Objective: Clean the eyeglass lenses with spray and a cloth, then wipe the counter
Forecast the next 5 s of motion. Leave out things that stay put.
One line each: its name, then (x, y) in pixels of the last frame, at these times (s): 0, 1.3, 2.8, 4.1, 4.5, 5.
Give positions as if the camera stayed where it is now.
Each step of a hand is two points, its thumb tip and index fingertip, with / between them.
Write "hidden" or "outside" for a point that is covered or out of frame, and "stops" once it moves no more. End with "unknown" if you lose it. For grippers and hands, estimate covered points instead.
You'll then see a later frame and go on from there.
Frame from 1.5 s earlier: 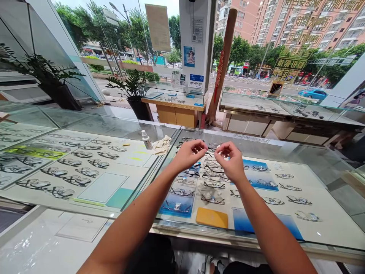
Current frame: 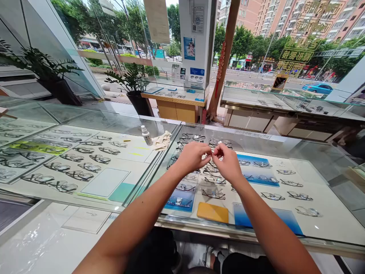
dark-framed eyeglasses: (212, 155) (219, 148) (206, 144) (210, 145) (214, 150) (218, 143)
left hand: (209, 156)/(209, 158) (169, 134)/(167, 140) (205, 143)/(202, 145) (207, 146)/(203, 147) (214, 153)/(211, 154) (208, 143)/(204, 145)
right hand: (214, 157)/(216, 156) (219, 145)/(220, 150) (208, 152)/(209, 152) (224, 143)/(226, 140) (218, 147)/(219, 142) (225, 145)/(228, 135)

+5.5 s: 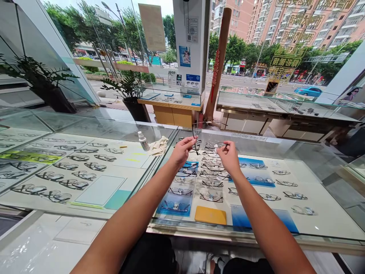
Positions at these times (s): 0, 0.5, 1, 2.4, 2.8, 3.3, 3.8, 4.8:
dark-framed eyeglasses: (201, 143) (208, 148) (215, 143) (210, 145) (210, 148) (211, 148) (217, 146) (220, 146)
small spray bottle: (143, 142) (143, 142) (143, 142) (183, 144) (194, 146) (196, 146) (199, 153) (134, 140)
left hand: (196, 140)/(195, 141) (207, 151)/(204, 151) (191, 140)/(192, 141) (179, 129)/(188, 148) (198, 141)/(196, 154) (200, 141)/(197, 155) (208, 150)/(199, 160) (143, 145)/(135, 140)
right hand: (218, 148)/(224, 143) (205, 155)/(206, 147) (209, 152)/(207, 151) (213, 148)/(206, 152) (208, 151)/(202, 157) (208, 150)/(203, 157) (218, 143)/(212, 148) (221, 142)/(215, 146)

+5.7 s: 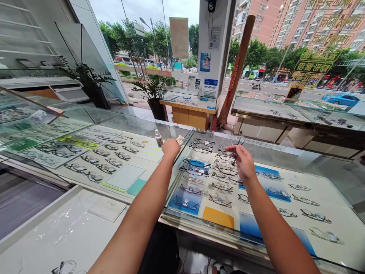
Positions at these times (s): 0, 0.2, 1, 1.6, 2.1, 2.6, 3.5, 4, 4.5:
dark-framed eyeglasses: (236, 148) (236, 148) (232, 148) (227, 150) (223, 152) (223, 152) (221, 153) stops
beige cleaning cloth: (180, 141) (178, 140) (213, 144) (218, 143) (215, 147) (215, 146) (223, 146) (223, 149) (218, 147)
left hand: (180, 144)/(178, 144) (175, 134)/(174, 135) (211, 140)/(209, 139) (216, 151)/(217, 136) (214, 139)/(214, 142) (216, 142)/(211, 141) (221, 147)/(220, 151) (220, 145)/(216, 151) (223, 152)/(220, 149)
right hand: (236, 146)/(229, 149) (236, 146)/(230, 149) (233, 147)/(224, 152) (225, 150)/(219, 157) (222, 152)/(217, 159) (221, 152)/(217, 159) (220, 154)/(214, 162) (216, 158)/(210, 165) (220, 156)/(216, 164)

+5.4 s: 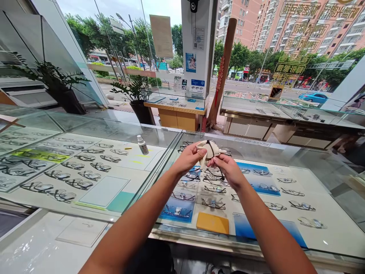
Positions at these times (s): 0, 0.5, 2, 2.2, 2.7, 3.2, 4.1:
dark-framed eyeglasses: (212, 154) (211, 155) (226, 152) (223, 154) (220, 156) (221, 155) (207, 145)
beige cleaning cloth: (209, 150) (208, 152) (205, 152) (209, 162) (212, 168) (215, 169) (201, 155)
left hand: (209, 151)/(211, 150) (209, 150)/(210, 152) (201, 142)/(206, 148) (209, 155)/(214, 159) (212, 163)/(218, 167) (217, 165)/(218, 168) (206, 144)/(204, 146)
right hand: (212, 158)/(209, 164) (211, 159)/(209, 165) (227, 148)/(223, 153) (227, 148)/(224, 153) (223, 152)/(220, 157) (223, 151)/(220, 155) (232, 148)/(233, 152)

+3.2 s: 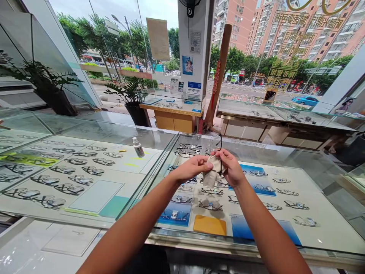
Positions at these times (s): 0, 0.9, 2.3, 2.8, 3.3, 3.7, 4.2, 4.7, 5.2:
dark-framed eyeglasses: (217, 156) (204, 147) (216, 152) (217, 151) (216, 153) (218, 153) (217, 151) (216, 155) (222, 148)
beige cleaning cloth: (212, 170) (198, 157) (205, 164) (207, 165) (208, 165) (212, 167) (207, 167) (211, 169) (201, 162)
left hand: (214, 166)/(215, 170) (203, 146)/(201, 148) (212, 154)/(210, 160) (215, 158)/(212, 160) (212, 155)/(212, 162) (211, 158)/(213, 163) (215, 158)/(213, 161) (215, 158)/(215, 165) (202, 147)/(204, 157)
right hand: (219, 153)/(217, 157) (228, 149)/(229, 153) (213, 156)/(214, 156) (215, 153)/(214, 155) (216, 153)/(215, 155) (220, 151)/(220, 155) (213, 156)/(216, 160) (217, 153)/(217, 155) (221, 151)/(218, 151)

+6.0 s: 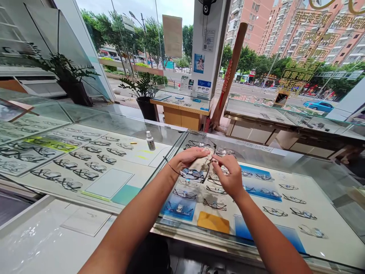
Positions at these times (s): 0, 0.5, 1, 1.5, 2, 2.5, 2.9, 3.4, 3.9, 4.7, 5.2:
dark-framed eyeglasses: (201, 167) (211, 167) (213, 162) (216, 164) (215, 165) (215, 165) (213, 165) (215, 166) (214, 158) (228, 153) (230, 153)
beige cleaning cloth: (202, 162) (210, 156) (211, 158) (213, 158) (210, 162) (212, 160) (210, 156) (214, 153) (215, 156) (214, 155) (217, 161)
left hand: (212, 153)/(212, 159) (215, 150)/(213, 154) (215, 149)/(214, 155) (217, 155)/(218, 157) (218, 155)/(217, 158) (218, 155)/(217, 157) (217, 150)/(213, 153) (217, 148)/(215, 152) (219, 160)/(218, 154) (214, 145)/(217, 152) (218, 151)/(217, 159)
right hand: (216, 163)/(211, 159) (215, 159)/(216, 163) (218, 158)/(218, 162) (217, 162)/(218, 166) (219, 160)/(221, 163) (222, 156)/(223, 163) (217, 159)/(218, 164) (216, 160)/(213, 164) (218, 160)/(215, 166) (230, 152)/(228, 154) (233, 151)/(231, 153)

